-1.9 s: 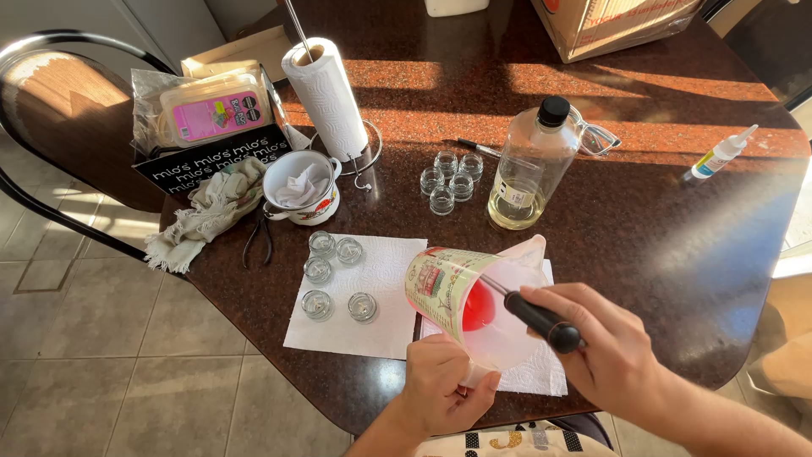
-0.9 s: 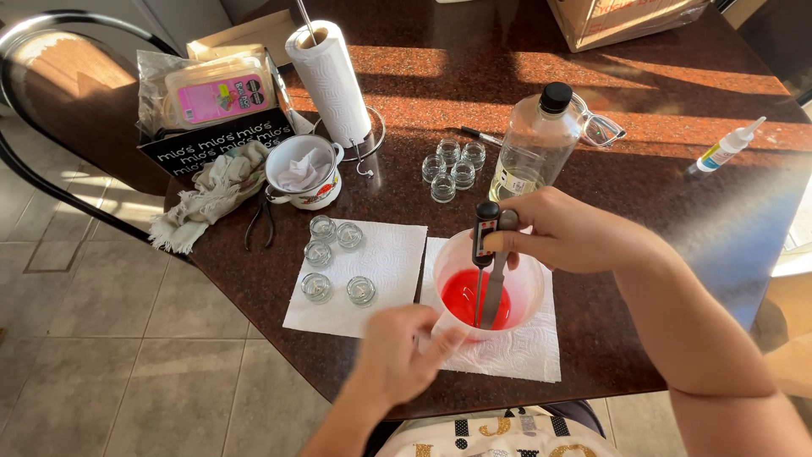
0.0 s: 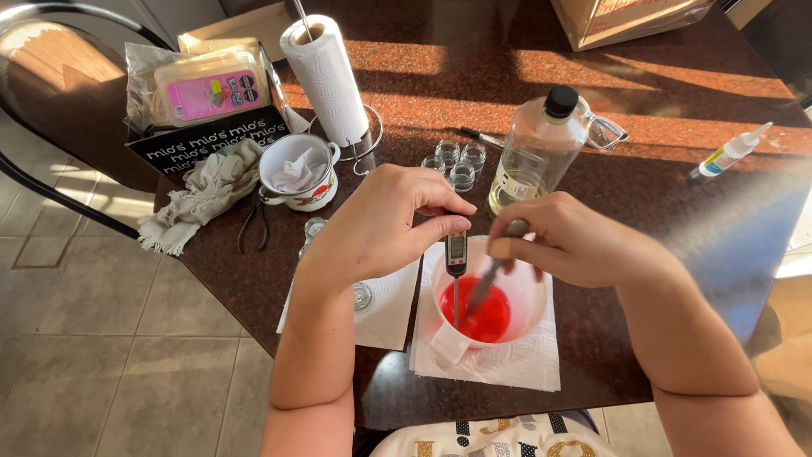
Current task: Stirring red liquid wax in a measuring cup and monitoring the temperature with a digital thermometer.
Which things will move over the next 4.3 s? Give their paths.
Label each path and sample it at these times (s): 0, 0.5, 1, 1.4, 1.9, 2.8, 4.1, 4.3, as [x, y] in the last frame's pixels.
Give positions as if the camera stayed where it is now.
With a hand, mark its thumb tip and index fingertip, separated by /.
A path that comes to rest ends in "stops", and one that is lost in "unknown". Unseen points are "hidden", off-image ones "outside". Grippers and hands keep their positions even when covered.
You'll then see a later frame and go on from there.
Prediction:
black digital probe thermometer: [455, 258] [453, 258] [454, 256] [455, 254] [459, 258] [460, 259] [522, 261] [519, 258]
metal stirring knife: [491, 272] [501, 260] [511, 273] [492, 267] [511, 272] [504, 276] [527, 298] [529, 295]
left hand: [468, 225]/[477, 220] [469, 229]/[469, 219] [470, 232]/[471, 219] [471, 232]/[475, 214] [475, 235]/[478, 213] [473, 231]/[479, 214] [438, 342]/[423, 310] [455, 375]/[441, 335]
right hand: [504, 246]/[494, 251] [502, 240]/[506, 247] [506, 258]/[510, 263] [499, 263]/[496, 267] [506, 261]/[508, 266] [509, 265]/[500, 270] [536, 271]/[536, 266] [523, 272]/[558, 268]

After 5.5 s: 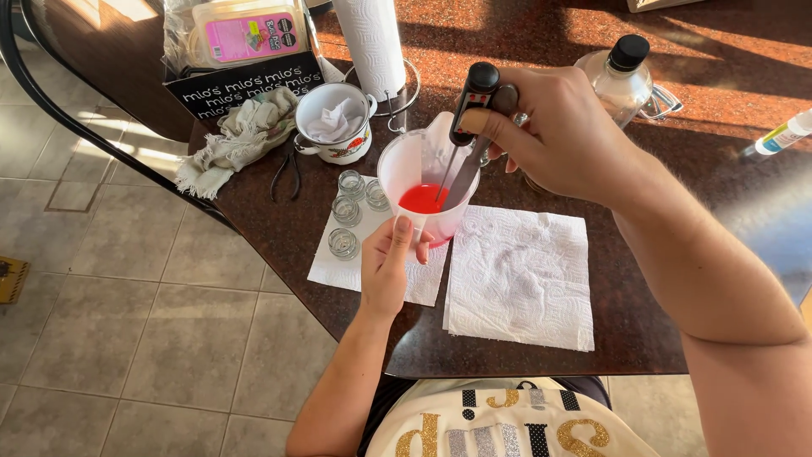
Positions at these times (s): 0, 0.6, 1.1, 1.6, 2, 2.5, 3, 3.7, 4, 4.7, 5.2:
plastic measuring cup: [429, 182] [477, 218] [517, 248] [517, 248] [515, 255] [507, 256] stops
black digital probe thermometer: [468, 117] [536, 235] [581, 272] [573, 289] [567, 284] [572, 274] [554, 293] [554, 298] [577, 277] [568, 283] [563, 299]
metal stirring knife: [475, 157] [508, 215] [544, 262] [533, 286] [531, 276] [530, 265] [514, 294] [513, 293] [536, 251] [532, 251] [518, 292]
left hand: [404, 220]/[430, 242] [493, 301]/[464, 308] [534, 340]/[486, 343] [537, 338]/[488, 343] [529, 341]/[483, 345] [524, 337]/[482, 335] [520, 340]/[474, 343] stops
right hand: [462, 118]/[483, 124] [545, 243]/[536, 213] [582, 287]/[591, 253] [579, 301]/[578, 273] [565, 300]/[569, 260] [575, 290]/[578, 255] [563, 305]/[558, 276] [561, 313]/[557, 277] [591, 296]/[584, 261] [584, 304]/[574, 265] [573, 315]/[569, 278]

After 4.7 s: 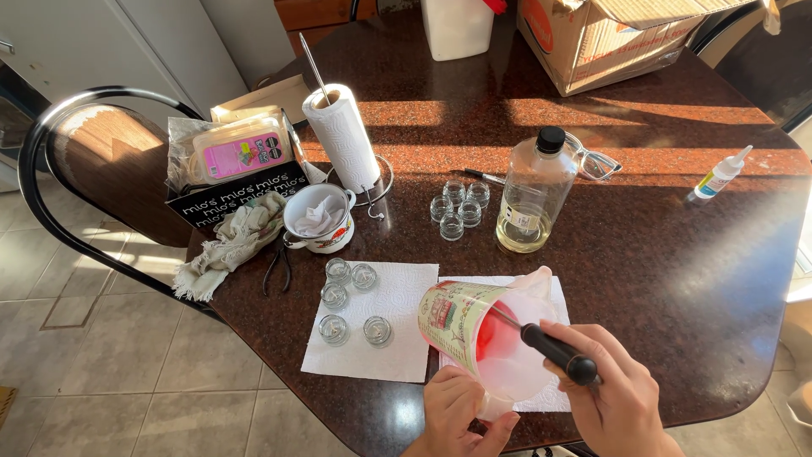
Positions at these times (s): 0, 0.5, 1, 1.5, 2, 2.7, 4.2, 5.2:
plastic measuring cup: [486, 330] [485, 330] [485, 331] [485, 331] [484, 331] [482, 330] [484, 330] [503, 309]
black digital probe thermometer: [546, 345] [542, 362] [541, 363] [546, 348] [544, 354] [536, 359] [541, 354] [490, 261]
metal stirring knife: [507, 319] [500, 361] [500, 356] [507, 320] [503, 359] [494, 360] [500, 358] [483, 292]
left hand: [512, 412]/[473, 420] [510, 413]/[472, 422] [512, 411]/[472, 421] [510, 410]/[473, 421] [509, 411]/[475, 422] [507, 409]/[471, 421] [507, 411]/[474, 421] [457, 303]/[414, 325]
right hand: [564, 364]/[547, 328] [554, 377]/[544, 341] [551, 377]/[541, 345] [577, 367]/[549, 330] [559, 365]/[544, 336] [551, 367]/[532, 340] [559, 364]/[539, 338] [501, 267]/[474, 248]

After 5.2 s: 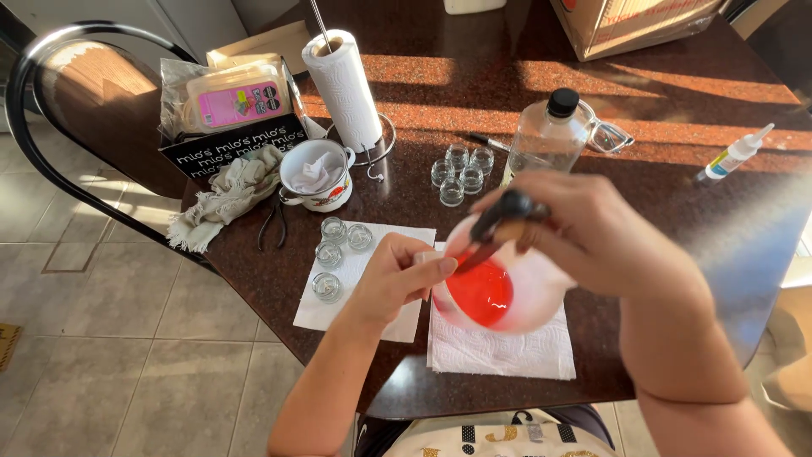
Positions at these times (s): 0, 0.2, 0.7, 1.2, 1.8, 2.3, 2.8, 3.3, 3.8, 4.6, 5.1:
plastic measuring cup: [500, 274] [506, 298] [498, 285] [503, 290] [503, 295] stops
black digital probe thermometer: [492, 222] [516, 256] [513, 238] [528, 247] [515, 264] [495, 252] [468, 250] [466, 246] [464, 245] [477, 253] [480, 232]
metal stirring knife: [482, 254] [527, 287] [530, 269] [537, 279] [528, 282] [508, 275] [496, 271] [521, 273] [494, 275] [532, 289] [529, 275]
left hand: [454, 265]/[409, 285] [453, 279]/[419, 304] [444, 276]/[411, 293] [448, 278]/[414, 297] [459, 279]/[433, 296] [511, 244]/[508, 216] [478, 229]/[481, 211] [480, 225]/[480, 211] [476, 221]/[476, 206] [488, 233]/[496, 219] [489, 216]/[498, 199]
right hand: [502, 229]/[476, 208] [526, 260]/[521, 271] [520, 240]/[523, 247] [537, 248]/[538, 259] [520, 267]/[537, 275] [498, 253]/[503, 259] [500, 253]/[495, 268] [516, 259]/[520, 273] [495, 265]/[489, 282] [530, 291]/[523, 302] [539, 267]/[534, 284]

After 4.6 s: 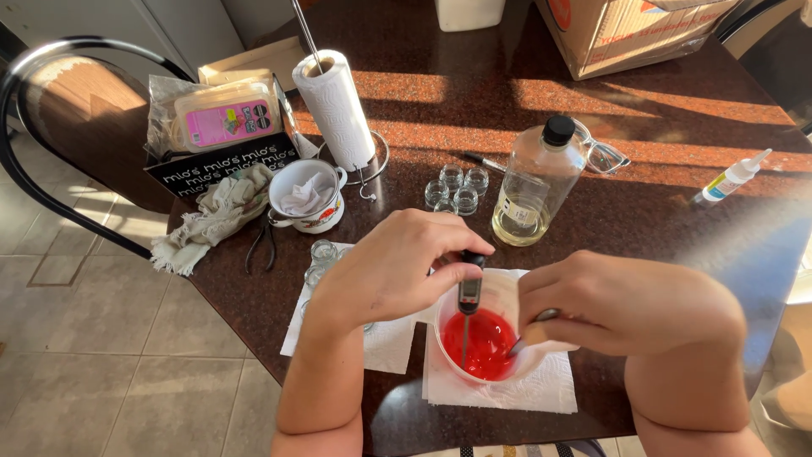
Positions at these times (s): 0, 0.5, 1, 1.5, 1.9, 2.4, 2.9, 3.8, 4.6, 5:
black digital probe thermometer: [469, 292] [472, 270] [457, 272] [453, 268] [455, 268] [457, 263] [483, 274] [475, 275] [478, 280] [491, 292]
metal stirring knife: [527, 336] [523, 315] [495, 311] [515, 320] [494, 303] [509, 331] [519, 306] [513, 308] [509, 286] [505, 323]
left hand: [481, 273]/[489, 256] [482, 254]/[491, 235] [469, 253]/[476, 228] [466, 243]/[470, 226] [466, 242]/[469, 228] [465, 230]/[467, 223] [490, 280]/[496, 217] [465, 286]/[485, 220] [480, 308]/[487, 222] [494, 319]/[495, 235]
right hand: [524, 341]/[517, 348] [534, 308]/[529, 325] [493, 315]/[490, 324] [503, 322]/[515, 339] [490, 306]/[487, 315] [507, 331]/[508, 345] [516, 306]/[504, 315] [515, 308]/[506, 316] [496, 262]/[511, 271] [494, 290]/[492, 279]

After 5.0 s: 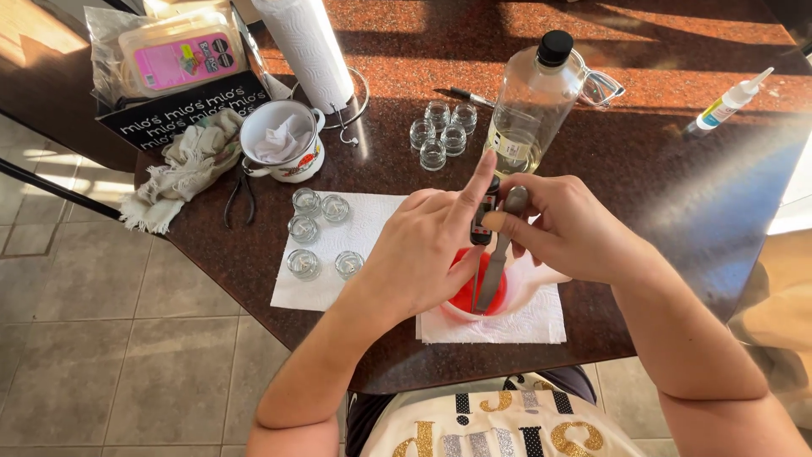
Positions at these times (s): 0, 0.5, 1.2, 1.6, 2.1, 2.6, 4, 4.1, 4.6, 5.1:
plastic measuring cup: [488, 269] [483, 264] [464, 255] [466, 254] [466, 252] stops
black digital probe thermometer: [483, 222] [525, 221] [552, 276] [552, 272] [555, 275] [561, 277] [520, 298] [541, 288] [529, 290] [549, 269]
metal stirring knife: [499, 254] [525, 255] [502, 264] [503, 247] [500, 247] [502, 251] [475, 288] [486, 277] [481, 284] [496, 259]
left hand: [486, 251]/[488, 158] [429, 270]/[406, 263] [468, 312]/[409, 332] [485, 317]/[426, 335] stops
right hand: [487, 220]/[484, 210] [524, 229]/[534, 226] [555, 287]/[563, 261] [552, 274]/[569, 258] [552, 274]/[570, 259] [561, 276]/[578, 264] [522, 311]/[527, 286] [548, 298]/[546, 275] [534, 302]/[536, 273] [555, 274]/[561, 254]

